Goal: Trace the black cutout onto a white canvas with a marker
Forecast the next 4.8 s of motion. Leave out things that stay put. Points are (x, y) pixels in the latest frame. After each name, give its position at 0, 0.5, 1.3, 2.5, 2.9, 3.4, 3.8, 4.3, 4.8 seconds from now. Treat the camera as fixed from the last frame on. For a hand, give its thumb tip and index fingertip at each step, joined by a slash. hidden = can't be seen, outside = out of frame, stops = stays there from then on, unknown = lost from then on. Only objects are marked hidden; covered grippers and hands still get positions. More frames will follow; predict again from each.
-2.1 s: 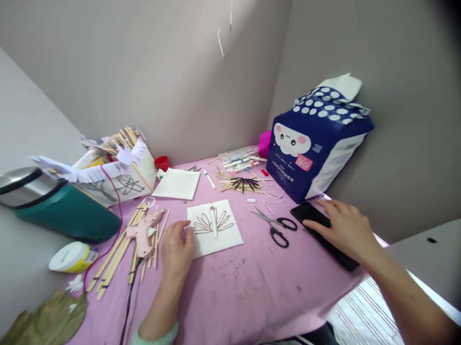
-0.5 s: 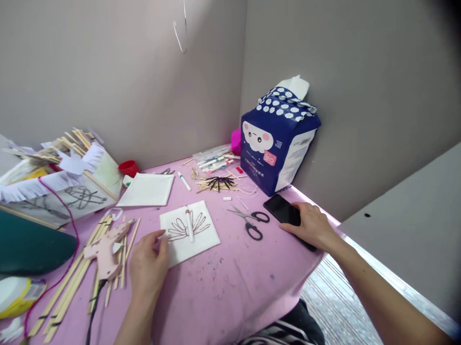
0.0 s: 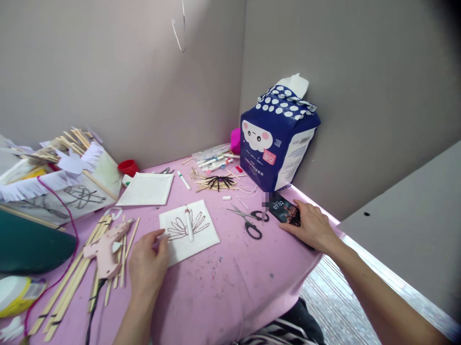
white marker with brown tip: (189, 223) (189, 223) (189, 223) (186, 213) (187, 231) (185, 238) (197, 218) (219, 199) (222, 199)
small white marker cap: (226, 197) (226, 197) hidden hidden (166, 230) (178, 238) (188, 216) (208, 196) (208, 196)
left hand: (166, 236)/(164, 231) (165, 236)/(164, 231) (162, 236)/(164, 237) (158, 230)/(158, 231) (154, 228)/(160, 230) (168, 232)/(173, 237) (162, 227)/(165, 221) (154, 232)/(160, 229) (155, 235)/(161, 233)
right hand: (281, 221)/(294, 201) (273, 220)/(281, 201) (227, 198)/(228, 198) (187, 221)/(183, 213) (186, 233)/(180, 233) (181, 238)/(183, 244) (192, 220)/(190, 221) (212, 203)/(212, 203) (208, 216)/(208, 213)

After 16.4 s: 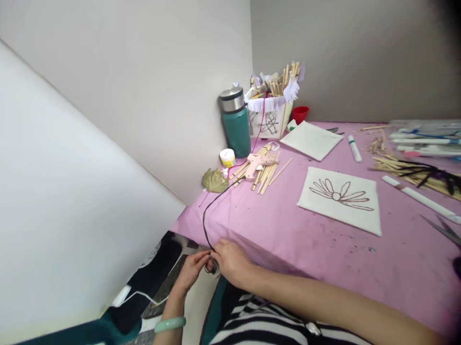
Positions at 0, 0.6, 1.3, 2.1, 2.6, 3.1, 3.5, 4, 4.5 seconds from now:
pink hot glue gun with black cord: (255, 162) (255, 162) (263, 144) (282, 103) (297, 68) (328, 77) (328, 67) (362, 84) (404, 77)
left hand: (211, 255)/(214, 260) (209, 259)/(214, 253) (250, 203)/(247, 193) (283, 145)/(277, 138) (297, 120)/(295, 128) (313, 110)/(302, 119) (334, 112)/(325, 129) (290, 153)/(290, 137) (209, 237)/(209, 241)

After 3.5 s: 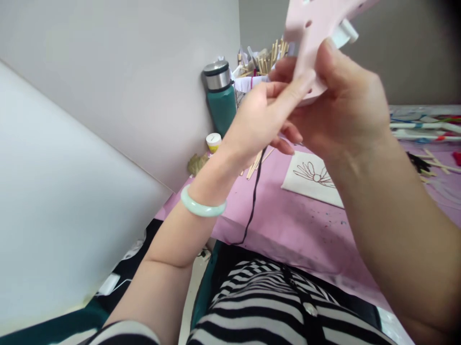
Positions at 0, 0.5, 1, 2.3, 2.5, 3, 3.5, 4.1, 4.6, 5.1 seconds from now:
pink hot glue gun with black cord: (317, 29) (349, 53) (388, 51) (334, 100) (340, 76) (278, 105) (254, 133) (240, 150) (257, 139) (256, 146)
left hand: (320, 79)/(310, 100) (275, 129)/(275, 112) (196, 221)/(197, 225) (181, 230)/(184, 226) (187, 232)/(193, 231) (190, 234)/(194, 225) (242, 157)/(251, 158) (230, 161)/(227, 157) (282, 163)/(277, 156) (387, 217)/(379, 215)
right hand: (314, 45)/(292, 69) (312, 57)/(301, 77) (382, 50)/(351, 63) (341, 90)/(324, 97) (344, 85)/(317, 87) (283, 103)/(266, 124) (239, 150)/(224, 150) (327, 199)/(309, 197) outside outside

